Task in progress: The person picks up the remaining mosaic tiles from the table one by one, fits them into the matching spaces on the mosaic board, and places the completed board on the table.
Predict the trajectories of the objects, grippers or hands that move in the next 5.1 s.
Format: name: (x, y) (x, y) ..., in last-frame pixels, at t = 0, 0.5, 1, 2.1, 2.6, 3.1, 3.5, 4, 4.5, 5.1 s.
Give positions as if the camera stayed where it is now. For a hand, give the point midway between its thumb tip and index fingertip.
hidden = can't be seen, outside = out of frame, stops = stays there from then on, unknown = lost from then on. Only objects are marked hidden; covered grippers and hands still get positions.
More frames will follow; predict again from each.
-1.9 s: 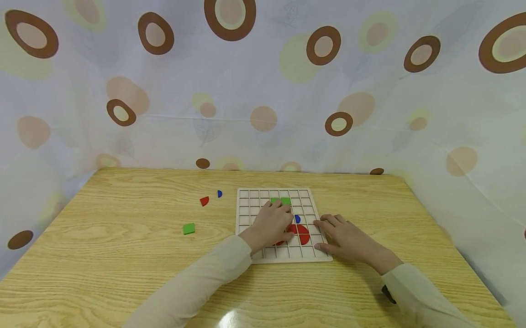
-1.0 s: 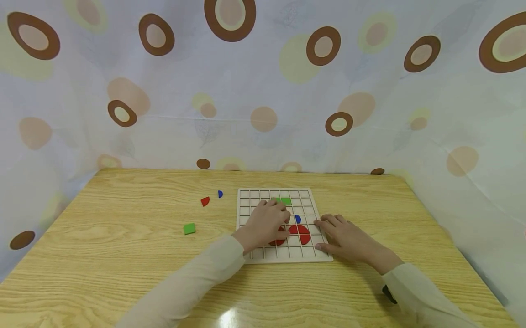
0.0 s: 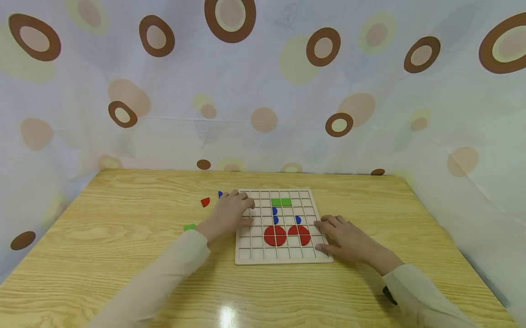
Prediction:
red quarter-circle tile: (205, 202) (205, 202) (205, 202) (206, 201) (205, 204) (204, 205) (204, 205) (203, 205) (206, 206) (220, 209)
left hand: (260, 212) (238, 204) (223, 197) (216, 202) (213, 204) (213, 204) (215, 205) (217, 205) (219, 206) (232, 210)

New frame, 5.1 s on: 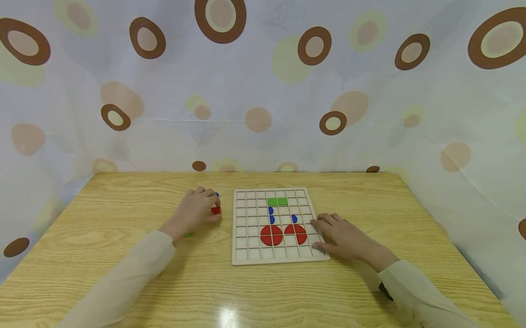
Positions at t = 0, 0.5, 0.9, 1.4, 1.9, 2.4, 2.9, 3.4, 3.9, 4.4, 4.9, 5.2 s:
red quarter-circle tile: (215, 210) (235, 216) (251, 222) (269, 228) (286, 235) (291, 238) stops
left hand: (228, 210) (245, 217) (262, 223) (281, 229) (296, 232) (298, 234) (299, 234) (299, 235) (297, 234) (298, 234) (293, 231) (281, 225)

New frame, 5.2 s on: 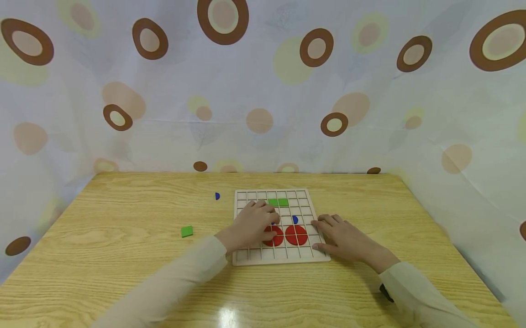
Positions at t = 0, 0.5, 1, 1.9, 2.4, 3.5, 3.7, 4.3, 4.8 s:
blue half-circle tile: (217, 196) (217, 196) (217, 196) (217, 196) (217, 196) (217, 196) (221, 194) (235, 196) (251, 202)
left hand: (282, 226) (258, 213) (242, 202) (225, 194) (225, 195) (226, 196) (228, 195) (242, 197) (257, 202)

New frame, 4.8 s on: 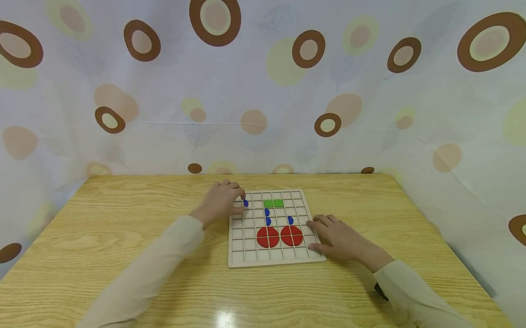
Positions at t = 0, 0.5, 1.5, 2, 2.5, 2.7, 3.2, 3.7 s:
blue half-circle tile: (246, 203) (264, 208) (285, 208) stops
left hand: (252, 203) (269, 208) (290, 207) stops

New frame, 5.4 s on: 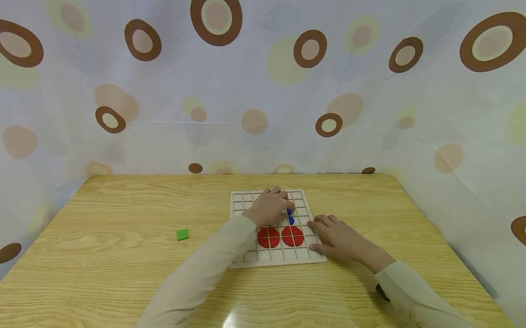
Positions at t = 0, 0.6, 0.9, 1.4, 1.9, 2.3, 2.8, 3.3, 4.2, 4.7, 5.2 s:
green square tile: (182, 235) (182, 235) (182, 235) (182, 235) (182, 235) (182, 235) (182, 235) (182, 235) (182, 234) (184, 232) (196, 226)
left hand: (296, 211) (294, 210) (288, 209) (273, 210) (253, 215) (236, 219) (210, 224) (197, 230) (192, 234) (194, 232) (206, 225)

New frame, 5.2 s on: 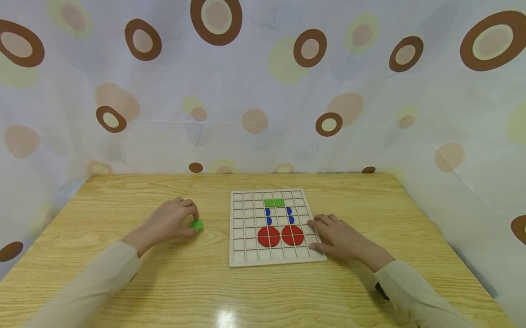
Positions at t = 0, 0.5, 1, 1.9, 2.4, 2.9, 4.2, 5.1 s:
green square tile: (196, 225) (216, 219) (237, 213) (272, 203) (285, 197) (288, 200) stops
left hand: (206, 224) (224, 220) (244, 213) (281, 203) (292, 199) stops

